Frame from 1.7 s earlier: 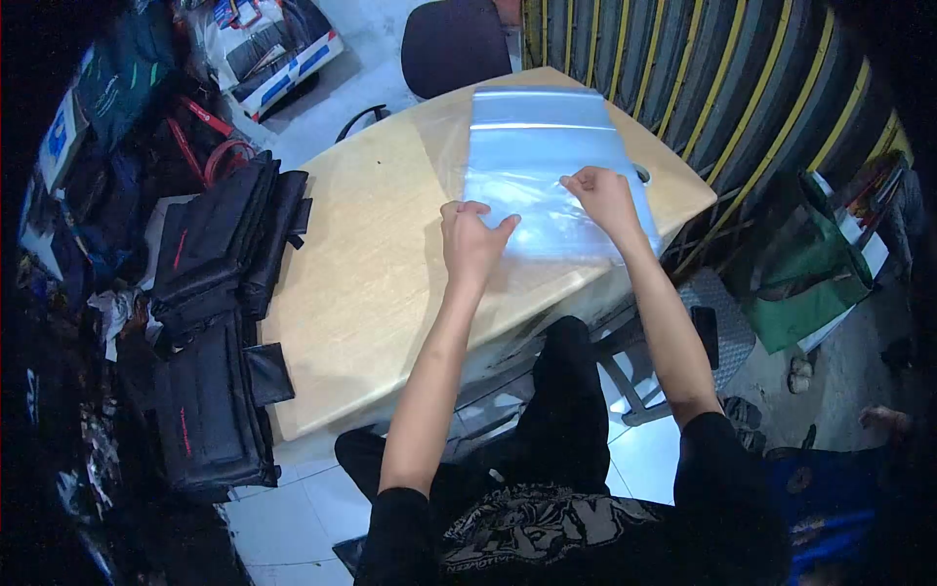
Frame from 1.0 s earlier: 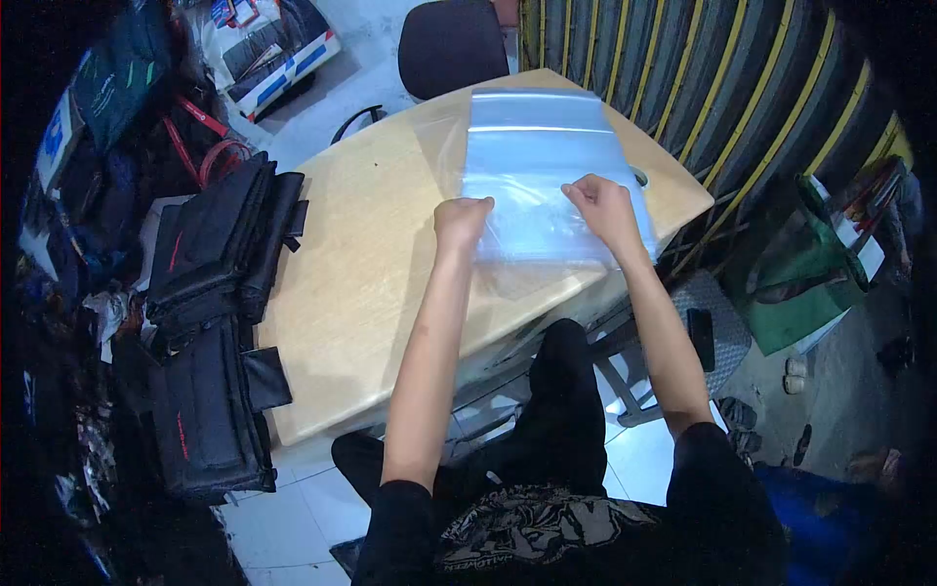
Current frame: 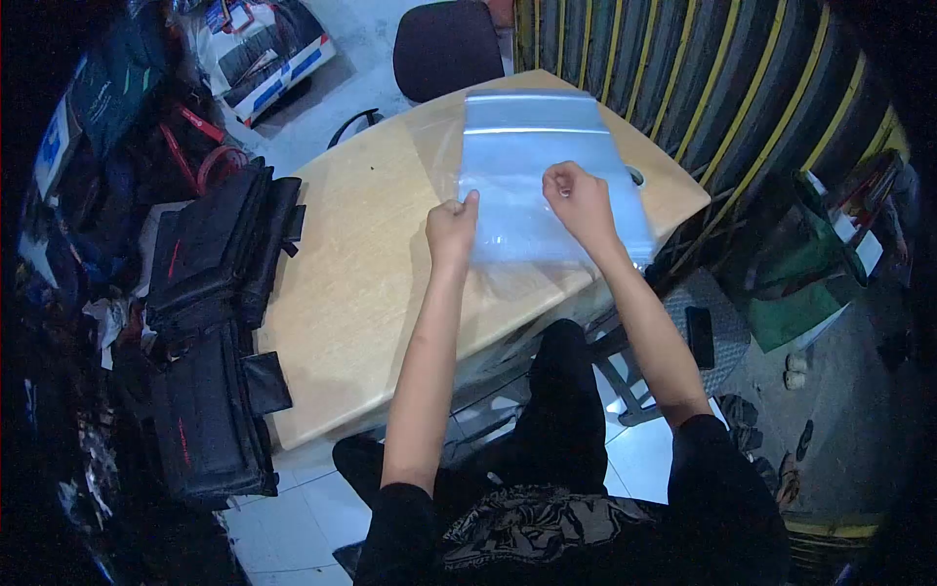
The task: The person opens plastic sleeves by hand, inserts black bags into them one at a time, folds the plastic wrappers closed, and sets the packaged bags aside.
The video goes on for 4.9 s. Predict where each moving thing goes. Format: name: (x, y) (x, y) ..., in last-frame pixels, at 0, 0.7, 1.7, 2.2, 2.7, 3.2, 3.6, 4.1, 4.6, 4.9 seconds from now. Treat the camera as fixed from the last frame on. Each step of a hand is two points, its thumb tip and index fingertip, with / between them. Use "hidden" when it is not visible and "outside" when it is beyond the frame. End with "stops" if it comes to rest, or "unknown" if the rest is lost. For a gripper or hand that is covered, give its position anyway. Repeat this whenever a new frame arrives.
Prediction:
clear plastic sleeve: (542, 176) (538, 152) (568, 22) (610, 14) (653, 21) (684, 28) (656, 98) (322, 197) (329, 301) (360, 321)
left hand: (475, 196)/(468, 217) (553, 240)/(552, 232) stops
right hand: (549, 181)/(549, 177) (586, 121)/(579, 118) outside unknown

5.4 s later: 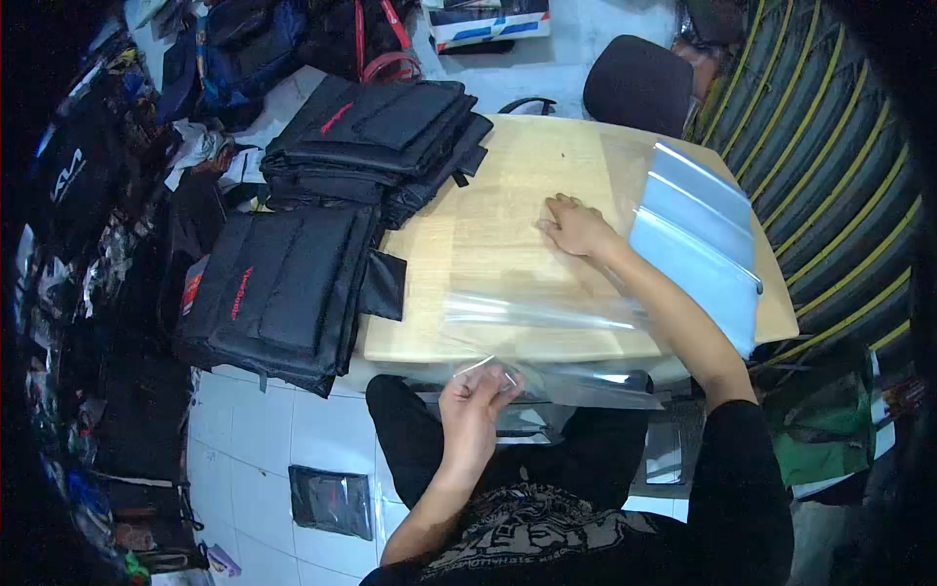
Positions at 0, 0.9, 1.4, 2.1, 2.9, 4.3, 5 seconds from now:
clear plastic sleeve: (549, 271) (556, 233) (569, 256) (601, 257) (589, 258) (558, 285) (571, 298)
left hand: (496, 372)/(497, 368) (537, 322)/(537, 323) (531, 354)/(510, 346) (618, 361)/(629, 330) (596, 255)/(581, 246) (564, 118)/(475, 127) (568, 138)/(513, 131)
right hand: (545, 223)/(553, 200) (549, 332)/(549, 311) (582, 241)/(584, 228) (565, 268)/(564, 259) (551, 314)/(535, 296) (612, 439)/(595, 433) (627, 428)/(611, 419)

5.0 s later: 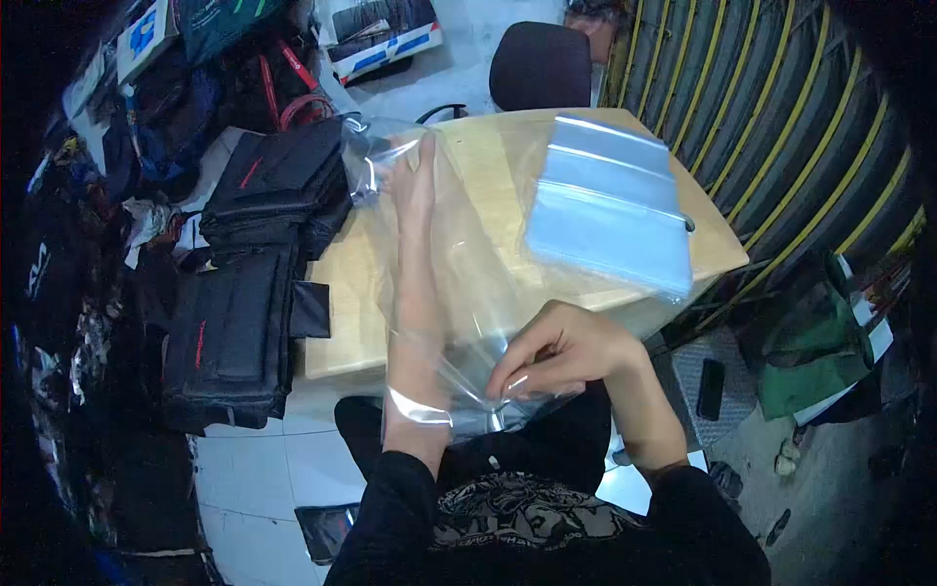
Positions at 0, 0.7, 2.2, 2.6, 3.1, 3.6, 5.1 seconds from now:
clear plastic sleeve: (447, 278) (463, 274) (451, 256) (455, 250) (485, 239) (484, 247) (482, 219)
left hand: (430, 137)/(390, 146) (464, 156)/(461, 152) (406, 157)/(390, 137) (441, 160)/(436, 148) (480, 168)/(463, 147) (459, 149)/(418, 131) (436, 160)/(458, 161)
right hand: (507, 385)/(489, 379) (473, 419)/(450, 416) (511, 164)/(523, 155) (452, 157)/(466, 140) (453, 156)/(465, 118) (497, 175)/(510, 147) (460, 207)/(462, 182)

